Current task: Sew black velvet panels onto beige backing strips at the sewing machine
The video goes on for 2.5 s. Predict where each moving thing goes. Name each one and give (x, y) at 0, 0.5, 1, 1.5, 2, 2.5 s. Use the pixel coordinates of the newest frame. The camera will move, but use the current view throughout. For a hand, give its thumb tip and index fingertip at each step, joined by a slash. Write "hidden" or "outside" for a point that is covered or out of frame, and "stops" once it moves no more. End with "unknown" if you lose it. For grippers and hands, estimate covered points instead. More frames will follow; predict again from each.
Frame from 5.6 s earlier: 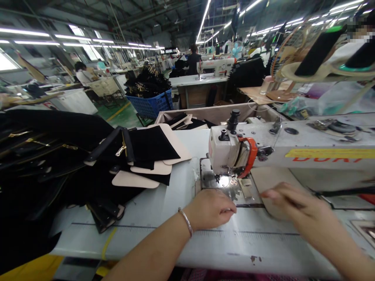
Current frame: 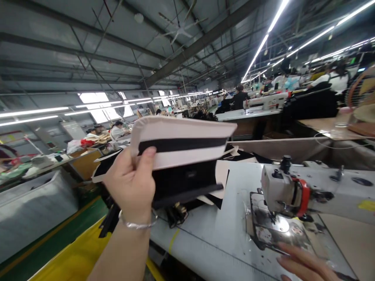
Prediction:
black velvet panel with edge band: hidden hidden hidden (224, 192) (187, 170) (194, 181)
beige backing strip: hidden hidden hidden (244, 205) (226, 186) (234, 200)
stack of black and beige panels: (183, 156) (206, 175) (214, 173) hidden hidden hidden
left hand: (154, 151)/(151, 152) (220, 213)/(224, 184) (220, 198)/(224, 188) (207, 189)/(199, 179) (172, 176)/(169, 172) (179, 191)/(176, 184)

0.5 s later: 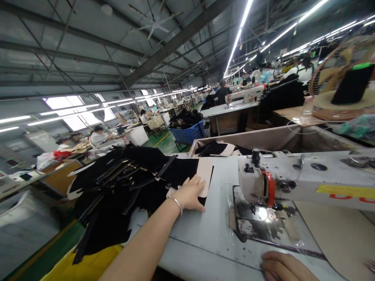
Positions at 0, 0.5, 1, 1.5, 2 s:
black velvet panel with edge band: hidden hidden (208, 190) (168, 173) (173, 186)
beige backing strip: hidden hidden (227, 200) (209, 184) (215, 198)
left hand: (205, 212)/(208, 182) (200, 200)/(205, 188) (191, 190)/(183, 180) (152, 183)/(149, 179) (157, 198)/(155, 190)

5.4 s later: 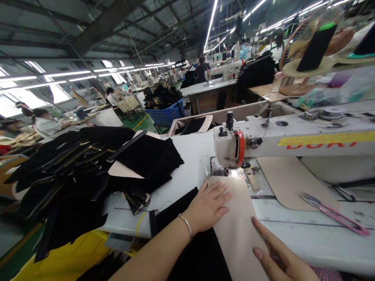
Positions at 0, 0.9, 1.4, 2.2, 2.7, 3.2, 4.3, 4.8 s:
beige backing strip: (237, 222) (247, 224) (246, 223) (246, 222) (245, 221) (246, 221) (246, 226) (247, 228)
left hand: (229, 211)/(234, 196) (230, 197)/(233, 188) (230, 197)/(233, 188) (228, 194)/(233, 191) (228, 193)/(233, 187) (228, 193)/(228, 190) (224, 191)/(235, 187) (224, 191)/(234, 187)
right hand: (258, 250)/(256, 223) (238, 189)/(228, 181) (241, 181)/(232, 179) (240, 190)/(230, 181) (244, 189)/(236, 178) (240, 187)/(234, 177) (241, 191)/(235, 180) (241, 192)/(233, 180)

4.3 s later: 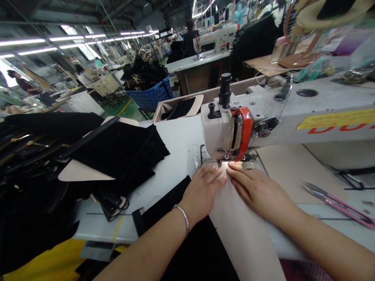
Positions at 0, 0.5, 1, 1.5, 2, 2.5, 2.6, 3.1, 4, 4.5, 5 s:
black velvet panel with edge band: (190, 244) (190, 244) (190, 244) (187, 234) (203, 232) (204, 227) (205, 228) (206, 230) (205, 231) (206, 228) (205, 227)
beige backing strip: (241, 225) (242, 227) (243, 228) (238, 223) (254, 232) (252, 227) (252, 227) (254, 231) (250, 230) stops
left hand: (216, 186)/(228, 179) (216, 186)/(227, 180) (215, 184)/(226, 179) (180, 187)/(176, 184) (209, 171)/(213, 170) (214, 170)/(211, 169) (214, 169)/(211, 168) (214, 170)/(214, 167) (218, 186)/(223, 177) (217, 184)/(223, 176) (216, 179)/(223, 176)
right hand: (235, 184)/(228, 171) (235, 186)/(226, 172) (234, 181)/(225, 169) (234, 189)/(222, 176) (234, 189)/(224, 176) (231, 190)/(223, 173) (230, 190)/(223, 172) (228, 196)/(223, 173) (228, 194)/(223, 173) (228, 193)/(223, 173) (233, 187)/(224, 172)

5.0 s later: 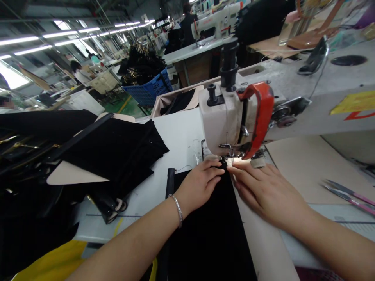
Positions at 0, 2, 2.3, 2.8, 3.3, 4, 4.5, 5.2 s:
black velvet panel with edge band: (208, 230) (208, 227) (208, 225) (206, 231) (205, 225) (204, 227) (206, 211) (202, 198)
beige backing strip: (261, 233) (257, 220) (257, 224) (253, 212) (259, 223) (260, 224) (255, 210) (254, 205)
left hand: (220, 178)/(227, 175) (220, 176)/(227, 175) (220, 175)/(228, 174) (219, 202)/(233, 188) outside/(251, 264) (230, 227)/(242, 205) (226, 201)/(237, 186) (235, 262)/(245, 260)
right hand: (239, 186)/(229, 169) (248, 163)/(247, 161) (239, 184)/(232, 174) (257, 225)/(241, 204) outside unknown

